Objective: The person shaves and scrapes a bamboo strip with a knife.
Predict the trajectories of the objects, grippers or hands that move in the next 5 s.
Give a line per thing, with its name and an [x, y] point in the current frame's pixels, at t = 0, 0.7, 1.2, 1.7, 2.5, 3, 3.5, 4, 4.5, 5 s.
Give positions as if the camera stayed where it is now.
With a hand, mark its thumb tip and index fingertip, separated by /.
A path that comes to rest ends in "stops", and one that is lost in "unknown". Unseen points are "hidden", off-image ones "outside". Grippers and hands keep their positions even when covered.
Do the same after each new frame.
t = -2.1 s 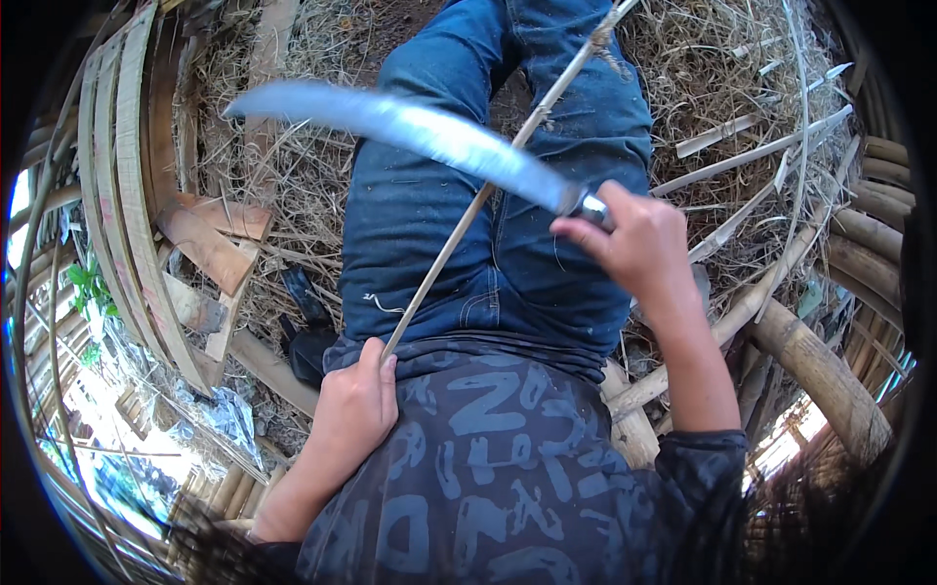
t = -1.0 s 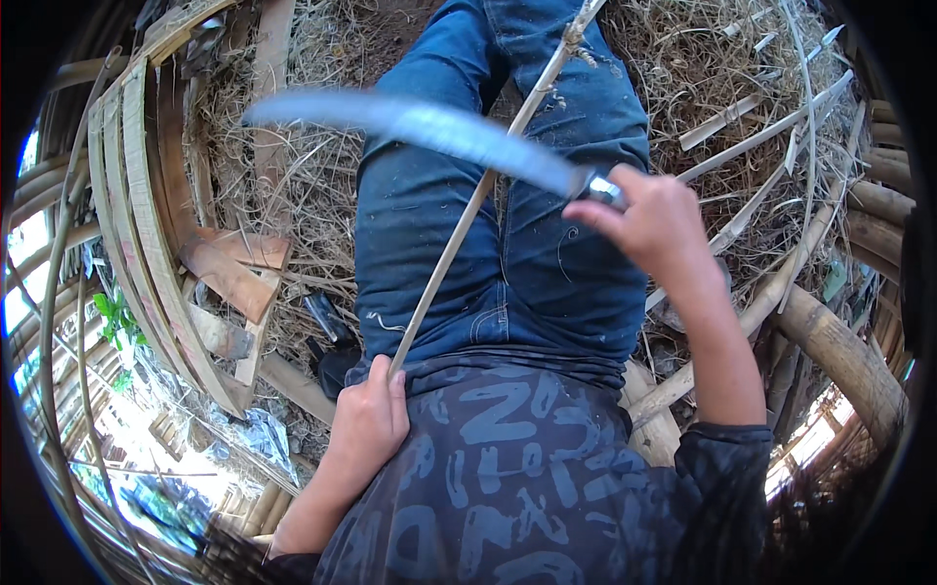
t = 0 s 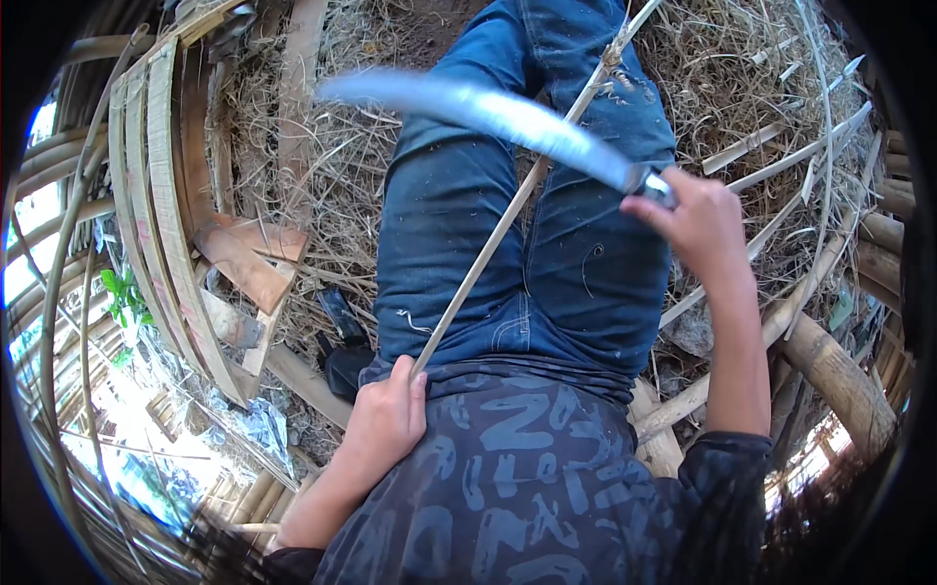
long steel knife with dark handle: [521, 123] [587, 72] [580, 71] [619, 59] [702, 75] [592, 68] [601, 82] [626, 77] [641, 55] [610, 65]
long thin bamboo strip: [527, 187] [529, 181] [534, 188] [552, 184] [524, 183] [534, 180] [532, 180] [533, 183] [545, 188] [528, 188]
left hand: [423, 377]/[414, 376] [425, 372]/[419, 371] [430, 380]/[425, 385] [442, 371]/[437, 379] [417, 358]/[415, 384] [423, 365]/[421, 394] [425, 364]/[423, 388] [427, 362]/[421, 387] [434, 361]/[430, 387] [424, 364]/[419, 389]
right hand: [621, 207]/[670, 201] [655, 167]/[695, 179] [659, 169]/[705, 175] [672, 160]/[714, 172] [691, 178]/[680, 216] [658, 165]/[696, 187] [656, 182]/[691, 196] [683, 182]/[712, 193] [694, 158]/[732, 180] [677, 152]/[716, 170]

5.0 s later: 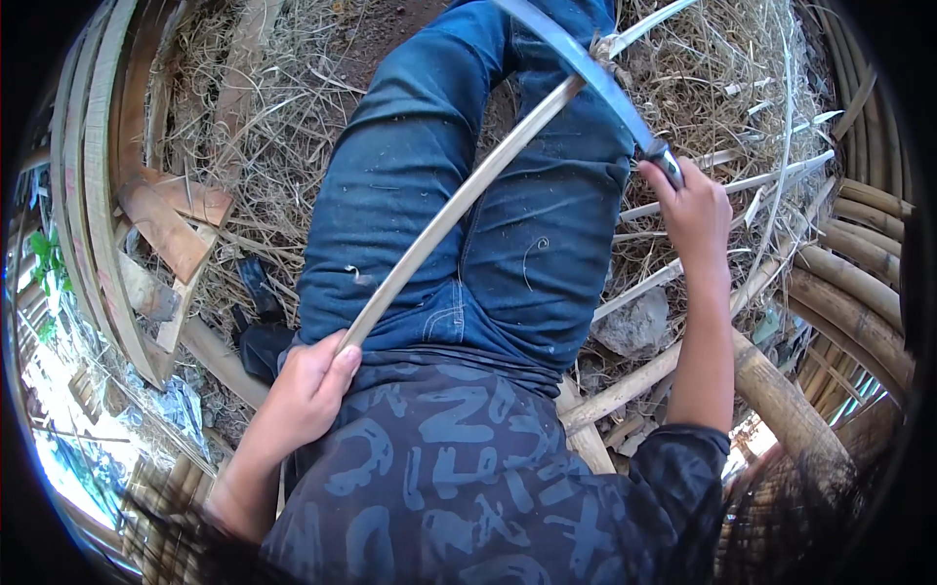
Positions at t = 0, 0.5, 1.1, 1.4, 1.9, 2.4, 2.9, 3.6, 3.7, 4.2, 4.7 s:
long steel knife with dark handle: [590, 70] [685, 94] [460, 161] [351, 191] [344, 200] [333, 235] [389, 179] [384, 196] [463, 137] [425, 144] [504, 101]
long thin bamboo strip: [483, 175] [496, 176] [471, 190] [452, 190] [441, 183] [455, 202] [453, 200] [459, 210] [440, 216] [440, 212] [449, 204]
left hand: [356, 347]/[349, 373] [374, 340]/[365, 366] [375, 329]/[362, 344] [365, 307]/[357, 305] [361, 282]/[350, 281] [365, 318]/[353, 311] [347, 333]/[337, 336] [357, 335]/[346, 337] [350, 341]/[341, 343] [347, 344]/[335, 344] [343, 345]/[331, 344]
right hand: [639, 165]/[673, 188] [685, 185]/[685, 219] [493, 292]/[507, 282] [438, 314]/[468, 289] [423, 289]/[471, 278] [433, 322]/[485, 304] [451, 292]/[499, 292] [471, 282]/[529, 278] [519, 242]/[563, 259] [498, 238]/[550, 245] [547, 196]/[582, 218]

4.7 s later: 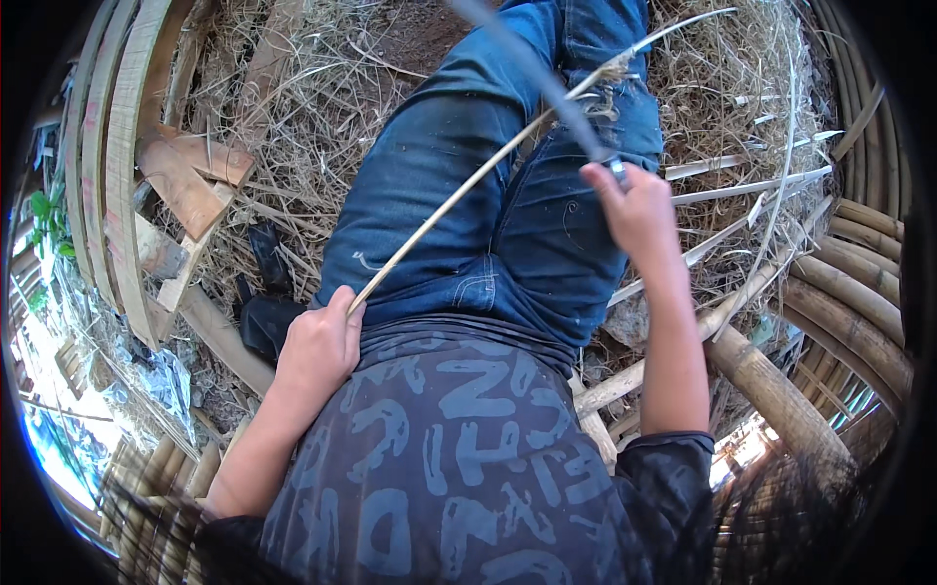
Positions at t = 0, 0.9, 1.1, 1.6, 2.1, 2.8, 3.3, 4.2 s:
long steel knife with dark handle: [545, 80] [594, 60] [515, 89] [607, 64] [628, 66] [595, 64] [599, 65] [587, 79]
long thin bamboo strip: [485, 170] [501, 165] [488, 158] [504, 158] [533, 155] [527, 142] [539, 138] [528, 154]
left hand: [362, 306]/[349, 305] [371, 301]/[360, 301] [361, 301]/[350, 307] [373, 294]/[360, 322] [382, 287]/[350, 322] [385, 286]/[365, 325] [386, 287]/[370, 330] [392, 282]/[378, 330]
right hand: [581, 168]/[605, 195] [629, 154]/[656, 174] [590, 176]/[631, 182] [619, 150]/[642, 173] [620, 148]/[633, 174] [624, 173]/[636, 183] [640, 172]/[671, 187] [643, 179]/[671, 187]

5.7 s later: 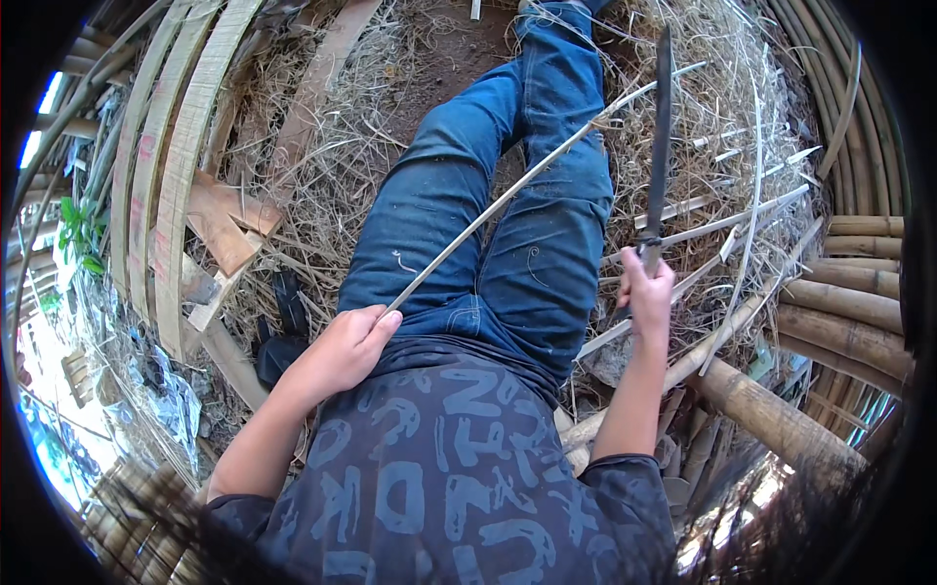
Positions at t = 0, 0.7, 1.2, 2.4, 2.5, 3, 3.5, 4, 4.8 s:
long steel knife with dark handle: [660, 158] [513, 173] [554, 155] [566, 139] [568, 140] [542, 153] [559, 148] [580, 152] [549, 173]
left hand: [396, 313]/[381, 337] [404, 311]/[393, 329] [408, 318]/[397, 331] [407, 278]/[391, 280] [406, 276]/[392, 276] [416, 264]/[399, 268] stops
right hand: [623, 245]/[628, 265] [545, 274]/[548, 260] [577, 255]/[589, 232] [584, 224]/[592, 214] [584, 226]/[593, 215] [566, 231]/[575, 221] [577, 225]/[585, 215] [595, 235]/[598, 227] [573, 255]/[580, 239]

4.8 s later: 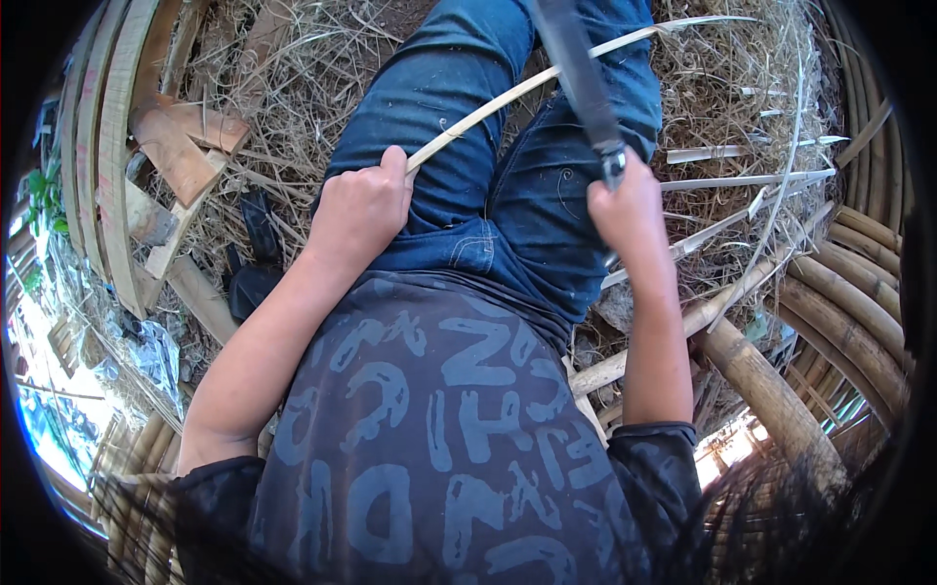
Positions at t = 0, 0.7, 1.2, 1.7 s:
long steel knife with dark handle: [580, 79] [504, 107] [441, 122] [403, 135]
long thin bamboo strip: [533, 82] [530, 80] [537, 105] [533, 106]
left hand: [407, 173]/[388, 175] [411, 175]/[388, 184] [416, 209]/[395, 218] [416, 209]/[396, 210]
right hand: [602, 179]/[609, 161] [514, 210]/[532, 216] [533, 224]/[559, 202] [523, 235]/[539, 206]

